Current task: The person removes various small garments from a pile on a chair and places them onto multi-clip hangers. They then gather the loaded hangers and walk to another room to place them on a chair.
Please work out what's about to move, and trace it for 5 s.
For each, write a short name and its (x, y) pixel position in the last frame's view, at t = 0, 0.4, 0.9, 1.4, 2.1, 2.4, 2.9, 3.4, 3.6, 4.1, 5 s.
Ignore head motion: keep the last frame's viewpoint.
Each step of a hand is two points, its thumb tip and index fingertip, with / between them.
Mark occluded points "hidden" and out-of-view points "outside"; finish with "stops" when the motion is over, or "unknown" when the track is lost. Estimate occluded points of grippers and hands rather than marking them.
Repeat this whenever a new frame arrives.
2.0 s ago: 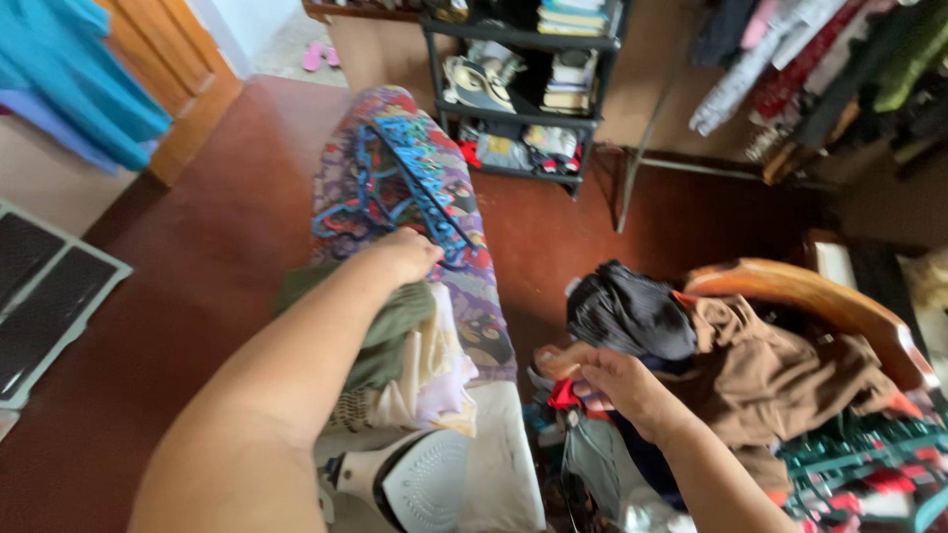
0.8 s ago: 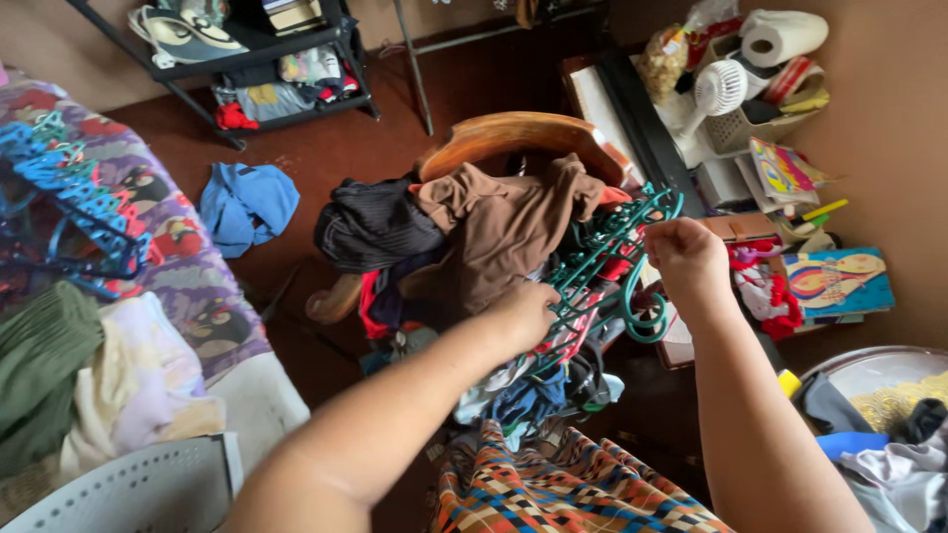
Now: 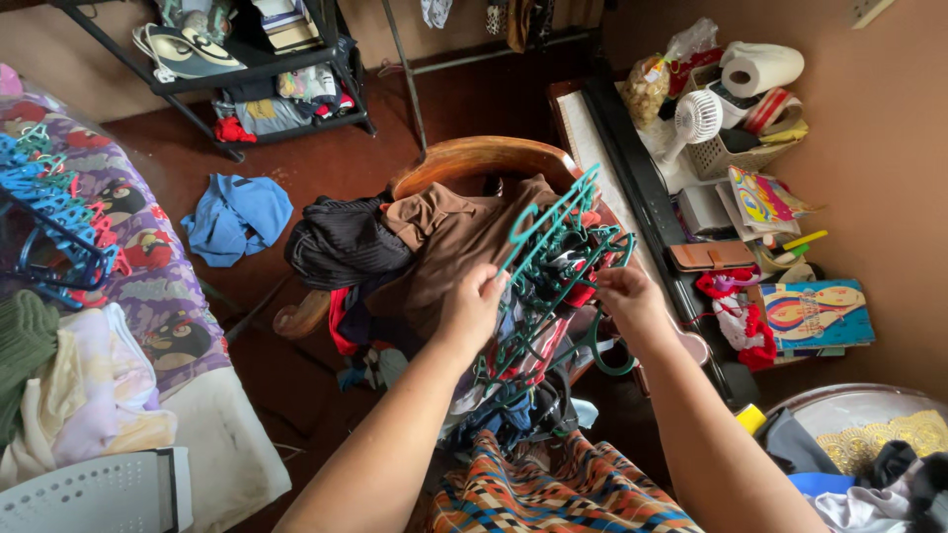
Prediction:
teal clip hanger: (551, 225) (524, 170) outside (518, 163) (515, 192) (510, 207) (508, 234) (519, 224) (532, 208) (532, 195) (516, 195)
dark green shorts: (551, 266) (520, 229) (566, 171) (498, 275) (528, 300) (540, 315) (537, 325) (516, 333) (486, 322) (496, 327) (485, 334)
gray shorts: (511, 318) (457, 302) (356, 247) (395, 283) (392, 249) (405, 268) (403, 276) (398, 269) (402, 241) (385, 276) (362, 285)
left hand: (507, 276)/(501, 277) (455, 207)/(451, 208) outside (418, 137)/(410, 141) (519, 269)/(478, 239) (533, 307)/(520, 236) (519, 316)/(511, 270) (491, 328)/(482, 290) (446, 284)/(428, 249) (465, 304)/(467, 273) (435, 330)/(434, 303)
right hand: (600, 292)/(598, 280) (588, 269)/(602, 245) (580, 208)/(572, 199) (642, 195)/(649, 186) (556, 237)/(557, 236) (563, 246)/(567, 251) (531, 269)/(535, 256) (554, 253)/(546, 246) (570, 240)/(560, 231) (475, 216)/(473, 203) (446, 240)/(429, 218)

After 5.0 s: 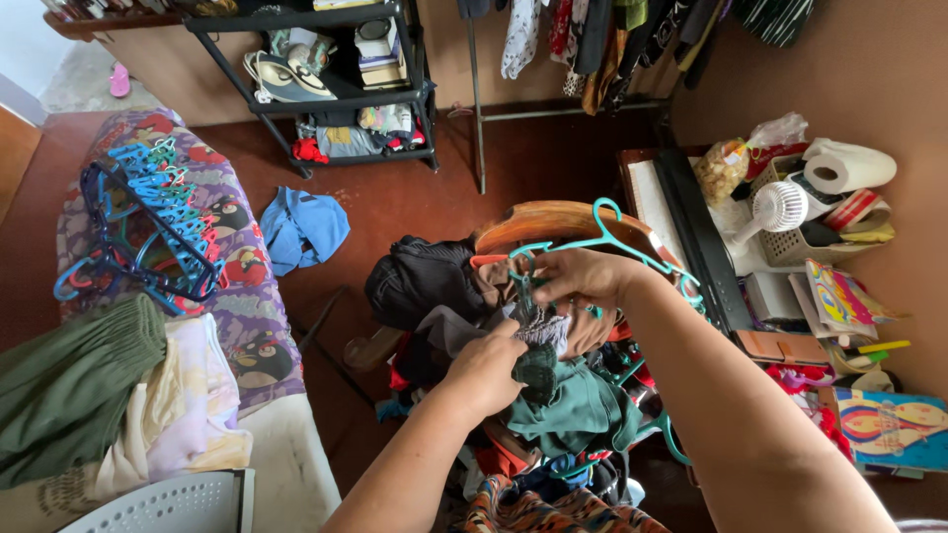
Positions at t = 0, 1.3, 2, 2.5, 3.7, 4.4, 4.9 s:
teal clip hanger: (600, 255) (558, 245) (558, 245) (558, 245) (593, 261) (592, 272) (607, 271)
dark green shorts: (570, 397) (679, 343) outside outside hidden hidden hidden
gray shorts: (452, 329) (604, 356) outside outside stops
left hand: (522, 386)/(522, 358) (630, 291)/(604, 257) outside outside (567, 255)/(549, 214) (537, 249)/(523, 240) (534, 258)/(525, 253)
right hand: (542, 297)/(525, 273) (674, 326)/(679, 292) outside outside (807, 436)/(839, 413) (747, 414)/(756, 389) (725, 350)/(755, 329)

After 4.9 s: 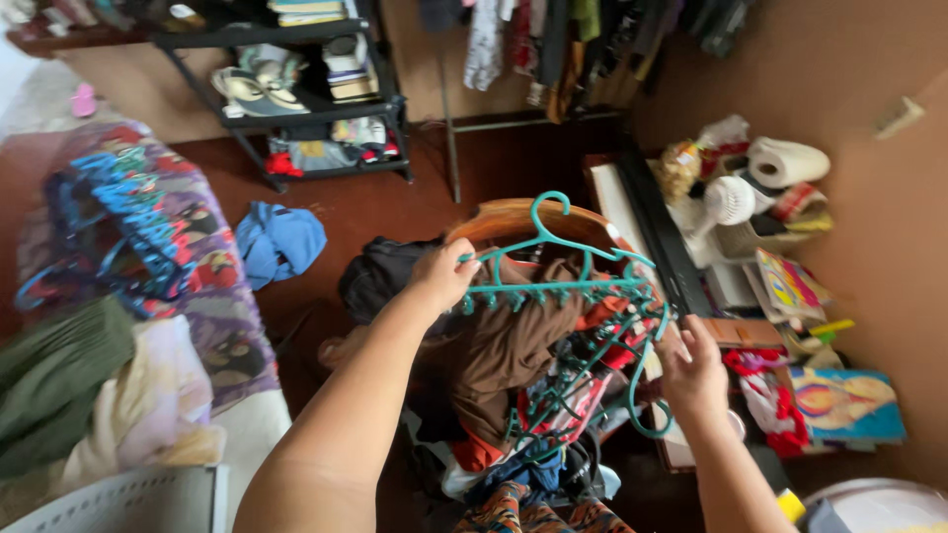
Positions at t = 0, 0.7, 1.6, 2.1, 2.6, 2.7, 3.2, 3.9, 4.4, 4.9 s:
teal clip hanger: (551, 274) (339, 254) (157, 249) stops
teal clip hanger: (592, 378) (592, 378) (592, 378) (592, 378) (592, 378) (592, 378) (592, 378) (617, 342) (608, 322) (604, 334)
left hand: (478, 263)/(470, 258) (298, 318)/(241, 312) (246, 346)/(214, 338) (269, 365)/(242, 358) unknown
right hand: (661, 345)/(689, 324) (416, 265)/(397, 251) (159, 263)/(101, 261) (186, 299)/(137, 275) (273, 323)/(248, 306) (316, 328)/(295, 311) (591, 303)/(583, 287) (680, 344)/(672, 334) (576, 378)/(574, 375) (566, 376)/(573, 372)

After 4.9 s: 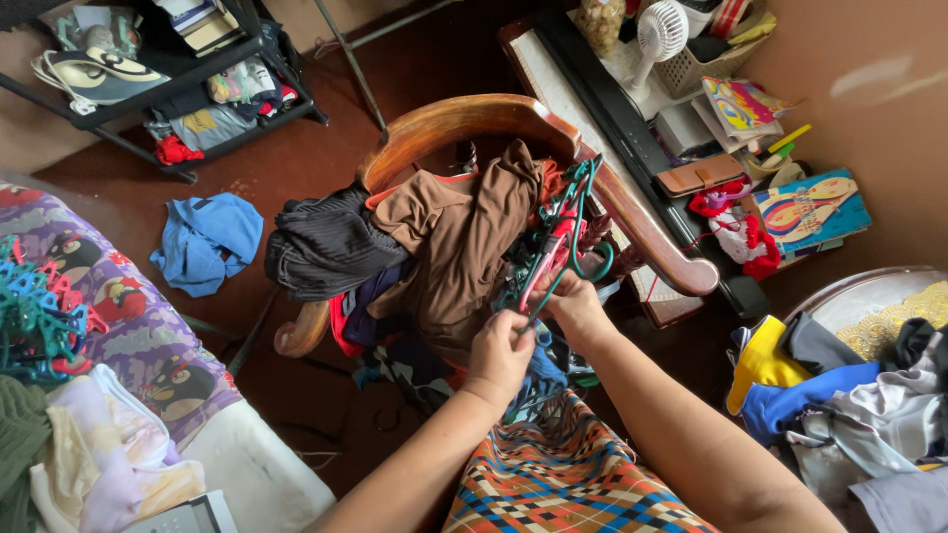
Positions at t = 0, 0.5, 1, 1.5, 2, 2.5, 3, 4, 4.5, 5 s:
teal clip hanger: (560, 240) (560, 237) (537, 216) (535, 176) (424, 54) (373, 175) stops
black plastic hanger: hidden hidden (581, 166) (585, 161) (552, 55) (449, 159) (450, 182) (509, 220) (557, 94) (549, 145)
red, black and white jersey: (555, 244) (555, 244) (547, 238) (514, 264) (467, 237) (471, 269) (482, 265) (512, 280) (530, 290) (518, 294)
left hand: (529, 330)/(520, 322) (532, 310)/(525, 306) (497, 268)/(490, 283) (466, 253)/(461, 263) (338, 231)/(351, 244) (381, 228)/(358, 205) (453, 251)/(447, 242) (405, 212)/(404, 169) (493, 271)/(510, 252) (466, 235)/(447, 184)
right hand: (534, 293)/(539, 287) (531, 286)/(541, 255) (548, 299)/(538, 283) (549, 230)/(573, 177) (532, 91)/(540, 72) (526, 236)/(535, 216) (528, 222)/(529, 213) (596, 240)/(591, 230) (585, 132)/(555, 145) (579, 148)/(556, 155)

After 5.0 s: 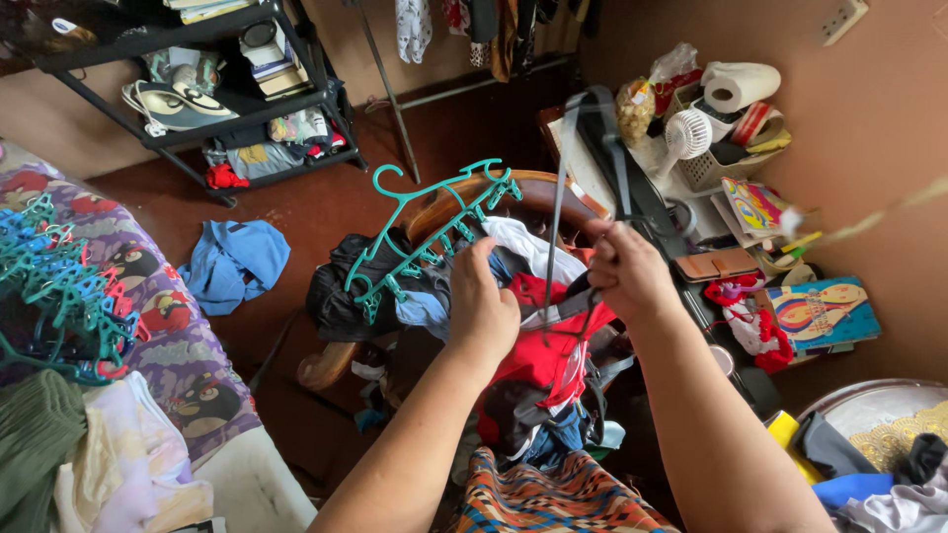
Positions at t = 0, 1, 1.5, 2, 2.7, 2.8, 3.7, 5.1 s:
teal clip hanger: (430, 230) (430, 230) (433, 223) (452, 224) (438, 245) (418, 265) (395, 318) (348, 278)
black plastic hanger: (590, 215) (407, 348) (369, 380) (354, 433) (427, 293) (415, 311) (368, 354) (327, 327)
red, black and white jersey: (545, 348) (529, 359) stops
small light blue garment: (422, 311) (422, 311) (422, 311) (436, 312) (469, 357) (466, 359) (441, 378) (423, 384)
small dark gray garment: (444, 281) (444, 281) (444, 281) (449, 350) hidden hidden (443, 320) (458, 307)
small white garment: (526, 249) (526, 249) (526, 249) (458, 268) (457, 279) (452, 266) (459, 259) (459, 259)
left hand: (505, 287)/(495, 240) (381, 295)/(376, 312) (329, 353)/(345, 343) (334, 340)/(351, 319) (453, 252)/(428, 209) (442, 252)/(426, 226) (351, 274)/(382, 272) (246, 231)/(297, 230)
right hand: (617, 221)/(595, 224) (481, 275)/(475, 275) (383, 241)/(383, 236) (441, 206)/(438, 216) (449, 269)/(443, 248) (433, 294)/(430, 283) (462, 247)/(461, 242) (460, 269)/(459, 262)

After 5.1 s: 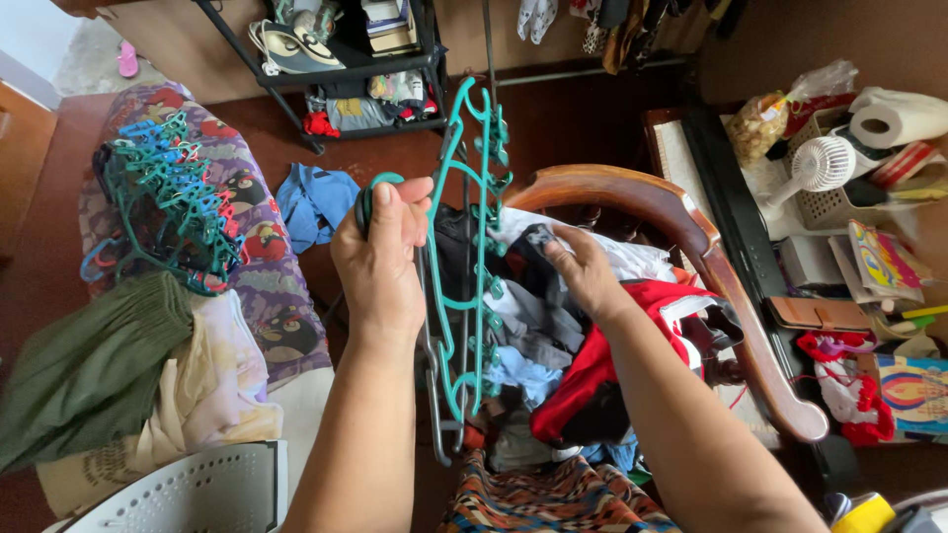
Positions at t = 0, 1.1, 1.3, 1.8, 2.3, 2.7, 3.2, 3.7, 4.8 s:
teal clip hanger: (467, 252) (439, 200) (454, 196) (355, 206) (456, 283) (375, 324) (465, 299) (262, 197) (180, 193)
black plastic hanger: (437, 296) (416, 245) (427, 249) (349, 268) (489, 301) (398, 313) (452, 274) (240, 199) (162, 199)
small light blue garment: (521, 373) (522, 367) (507, 378) (582, 333) (564, 378) stops
small dark gray garment: (541, 296) (551, 293) (525, 316) stops
left hand: (382, 188)/(424, 194) (342, 192)/(394, 188) (349, 171)/(402, 165) (257, 194)/(303, 166) (421, 203)/(368, 164) (455, 220)/(399, 184) (387, 325)/(369, 310) (226, 282)/(216, 291) (217, 237)/(199, 239)
right hand: (547, 258)/(545, 250) (558, 253)/(562, 240) (529, 301)/(514, 281) (607, 253)/(607, 256) (569, 267)/(562, 245) (522, 285)/(515, 246) (502, 238)/(478, 222) (425, 213)/(400, 195) (478, 310)/(463, 294)

